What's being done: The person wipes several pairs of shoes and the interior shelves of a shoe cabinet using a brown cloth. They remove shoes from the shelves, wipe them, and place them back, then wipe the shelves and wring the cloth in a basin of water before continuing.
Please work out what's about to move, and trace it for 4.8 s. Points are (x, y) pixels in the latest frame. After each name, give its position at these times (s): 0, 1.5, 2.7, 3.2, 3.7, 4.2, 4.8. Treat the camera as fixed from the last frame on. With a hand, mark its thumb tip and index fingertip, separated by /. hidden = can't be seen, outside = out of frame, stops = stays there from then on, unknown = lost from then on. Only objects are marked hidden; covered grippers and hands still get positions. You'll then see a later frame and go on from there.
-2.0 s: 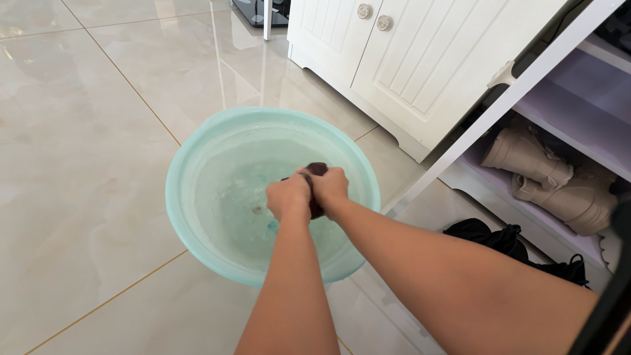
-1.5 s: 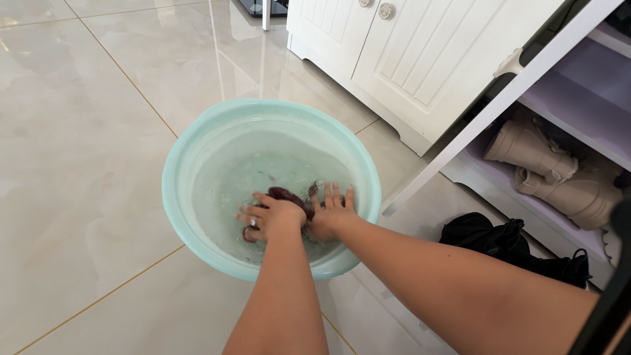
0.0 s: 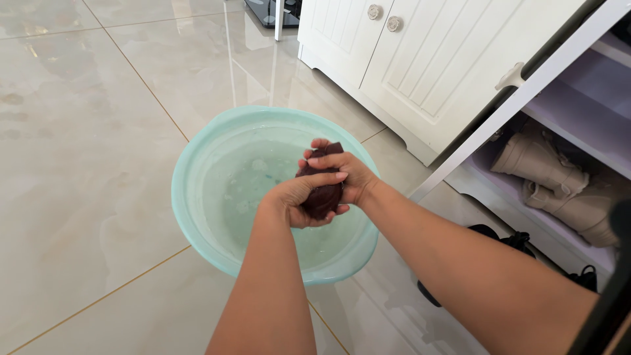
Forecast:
brown cloth: (321, 184) (332, 187) (299, 131) (377, 195) outside outside outside
left hand: (343, 176)/(335, 184) (344, 194)/(339, 203) (258, 93)/(266, 108) (405, 147)/(399, 155) (600, 202)/(584, 177) outside outside/(610, 173)
right hand: (314, 163)/(314, 144) (310, 154)/(313, 172) (331, 104)/(329, 123) (412, 171)/(382, 180) outside outside outside

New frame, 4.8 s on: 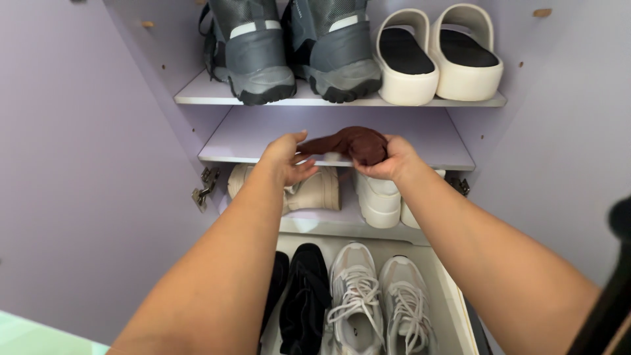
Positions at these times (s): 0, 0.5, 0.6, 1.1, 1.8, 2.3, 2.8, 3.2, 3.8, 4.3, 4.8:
brown cloth: (353, 145) (380, 144) (355, 141) (384, 124) (356, 135) (372, 121) (310, 133) (438, 131) (355, 137) (372, 136) (359, 123)
left hand: (303, 134)/(301, 141) (282, 169)/(271, 159) (281, 165)/(271, 157) (277, 163)/(270, 151) (280, 168)/(265, 149) (279, 169)/(264, 150) (283, 170)/(268, 152) (284, 168)/(273, 154) (348, 158)/(341, 150) (345, 136)/(338, 136) (335, 70)/(346, 87)
right hand: (375, 135)/(359, 135) (373, 127)/(377, 125) (352, 146)/(364, 122) (371, 138)/(394, 122) (356, 136)/(357, 136) (354, 117)/(358, 119) (307, 140)/(310, 131) (410, 149)/(441, 138) (343, 111)/(346, 113) (394, 101)/(398, 107) (384, 96)/(379, 104)

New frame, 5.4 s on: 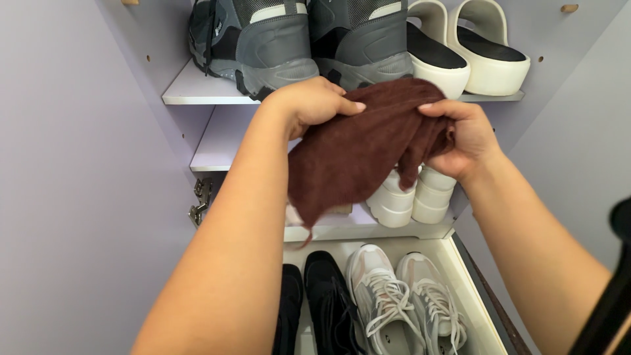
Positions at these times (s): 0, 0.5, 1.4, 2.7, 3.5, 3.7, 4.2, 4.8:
brown cloth: (360, 150) (362, 149) (371, 158) (390, 166) (401, 160) (365, 165) (382, 160) (310, 177)
left hand: (365, 100)/(348, 94) (376, 76)/(384, 97) (307, 149)/(300, 153) (285, 169)/(276, 167) (274, 182)/(260, 155) (270, 181)/(260, 156) (259, 179)/(260, 164) (255, 182)/(260, 165)
right hand: (420, 105)/(397, 102) (386, 108)/(346, 119) (381, 132)/(378, 131) (394, 133)/(395, 149) (394, 146)/(412, 137) (351, 153)/(357, 138) (375, 141)/(379, 134) (313, 169)/(298, 156)

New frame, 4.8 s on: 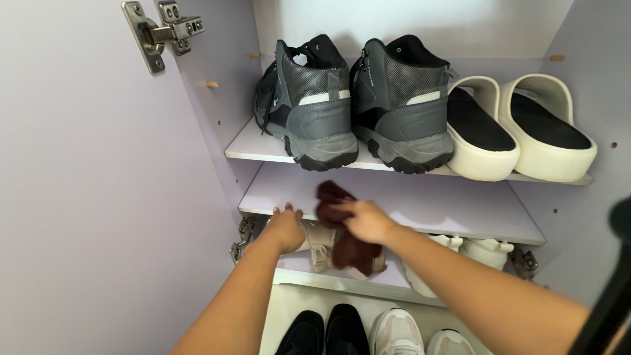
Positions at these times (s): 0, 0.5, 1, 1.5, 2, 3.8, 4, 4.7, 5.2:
brown cloth: (345, 229) (456, 222) (397, 222) (455, 248) (469, 298) (431, 350) outside outside outside
left hand: (293, 230)/(300, 211) (293, 236)/(300, 211) (290, 228)/(298, 214) (302, 231)/(299, 223) (322, 227)/(318, 218) unknown
right hand: (349, 221)/(336, 206) (434, 201)/(447, 186) (392, 204)/(395, 195) (478, 229)/(477, 228) (529, 285)/(512, 279) outside/(440, 347) outside/(435, 354) outside outside

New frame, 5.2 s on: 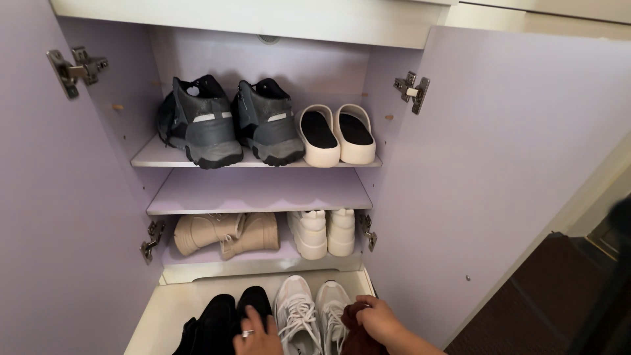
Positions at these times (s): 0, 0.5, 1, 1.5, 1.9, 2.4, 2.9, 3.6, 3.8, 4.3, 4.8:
brown cloth: (358, 331) outside outside (363, 310) (395, 275) (380, 244) (328, 178) (325, 131) (340, 182) (377, 192) (362, 203)
white lace-up sneaker: (332, 314) (332, 314) (336, 332) (330, 270) (346, 271) (327, 272) (310, 240) (301, 168) (292, 159) (312, 172) (306, 170)
left hand: (276, 325)/(273, 317) outside/(285, 343) (303, 348)/(299, 335) (318, 288)/(311, 264) (332, 296)/(320, 235) (354, 273)/(323, 239) (288, 161)/(295, 183) (264, 99)/(278, 135) (233, 96)/(260, 137) (264, 106)/(281, 142) (260, 98)/(276, 129)
right hand: (362, 319)/(358, 301) outside/(350, 347) outside/(352, 354) (344, 288)/(345, 277) (363, 260)/(356, 252) (360, 216)/(348, 210) (328, 207)/(324, 165) (334, 155)/(333, 109) (343, 191)/(343, 165) (362, 160)/(355, 127) (351, 164)/(343, 126)

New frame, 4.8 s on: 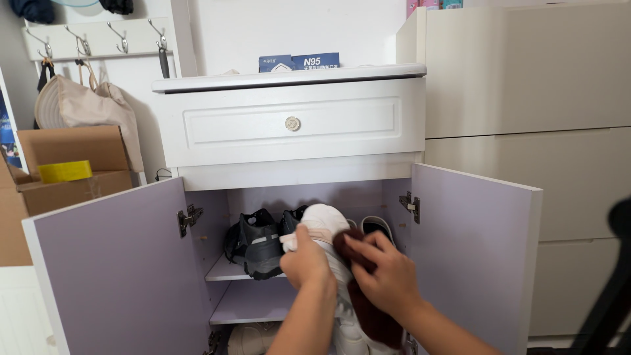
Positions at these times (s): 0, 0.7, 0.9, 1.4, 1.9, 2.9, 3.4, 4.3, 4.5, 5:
brown cloth: (365, 286) (375, 273) (352, 273) (379, 263) (371, 267) (375, 268) (391, 264) (398, 285) (400, 281) (395, 314)
white lace-up sneaker: (333, 266) (342, 288) (339, 289) (332, 293) (325, 274) (331, 244) (325, 242) (341, 250) (354, 264) (321, 250)
left hand: (302, 225)/(311, 240) (300, 230)/(306, 251) (303, 225)/(310, 243) (339, 233)/(339, 243) (340, 222)/(320, 238) (318, 195)/(323, 200) (303, 193)/(309, 199) (348, 208)/(340, 220) (369, 228)/(357, 230) (358, 235)/(346, 235)
right hand: (355, 261)/(348, 238) (365, 241)/(363, 224) (347, 250)/(340, 224) (375, 225)/(371, 216) (357, 221)/(355, 222) (383, 237)/(371, 227) (401, 225)/(388, 216) (403, 242)/(390, 234) (392, 237)/(380, 223) (399, 266)/(381, 249)

